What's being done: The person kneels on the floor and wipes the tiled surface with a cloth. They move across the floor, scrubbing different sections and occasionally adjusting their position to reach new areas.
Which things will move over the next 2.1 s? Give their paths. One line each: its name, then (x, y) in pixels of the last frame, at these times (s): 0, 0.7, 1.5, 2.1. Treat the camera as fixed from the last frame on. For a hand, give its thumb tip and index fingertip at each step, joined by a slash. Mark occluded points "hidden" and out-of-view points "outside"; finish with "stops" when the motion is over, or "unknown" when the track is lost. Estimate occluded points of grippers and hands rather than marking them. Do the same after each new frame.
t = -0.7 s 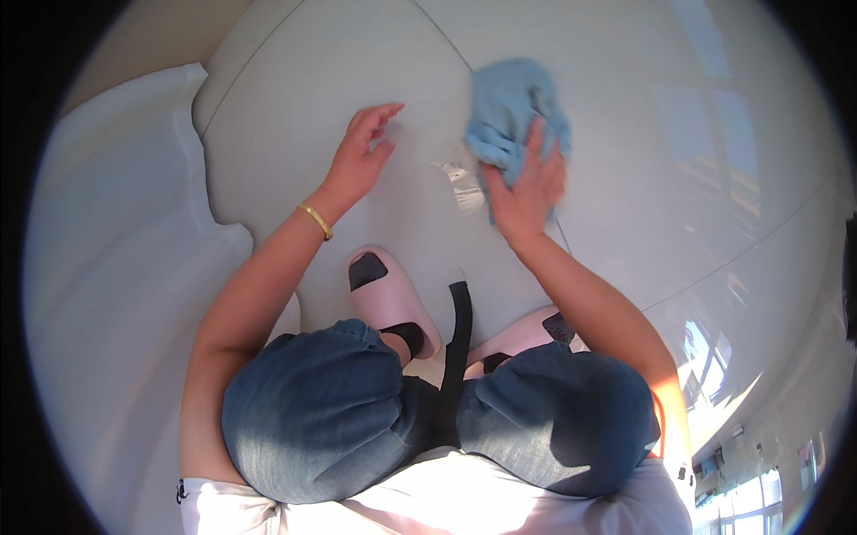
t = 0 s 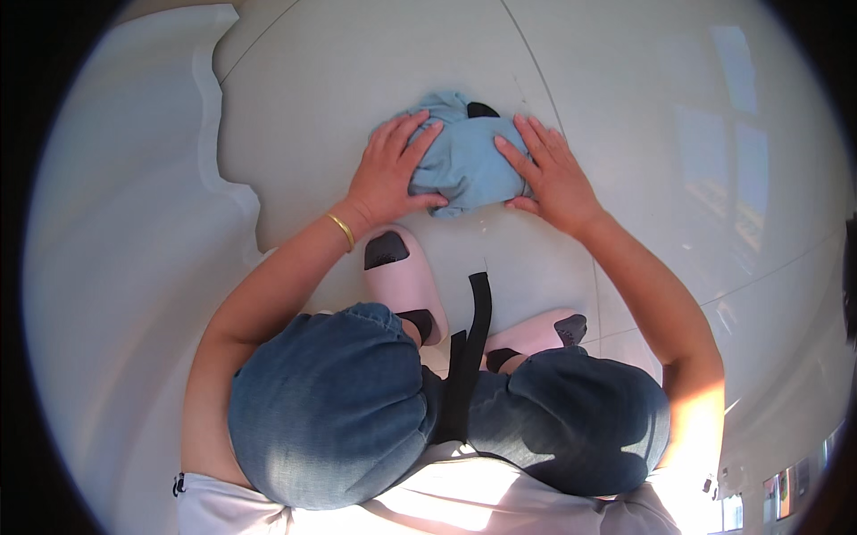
light blue cloth: (466, 155) (437, 176) (339, 313) (382, 331)
left hand: (438, 196)/(439, 125) (433, 192)/(446, 182) (445, 308)/(442, 222) (400, 311)/(431, 196)
right hand: (518, 200)/(500, 140) (452, 202)/(464, 140) (314, 457)/(261, 326) (422, 431)/(365, 312)

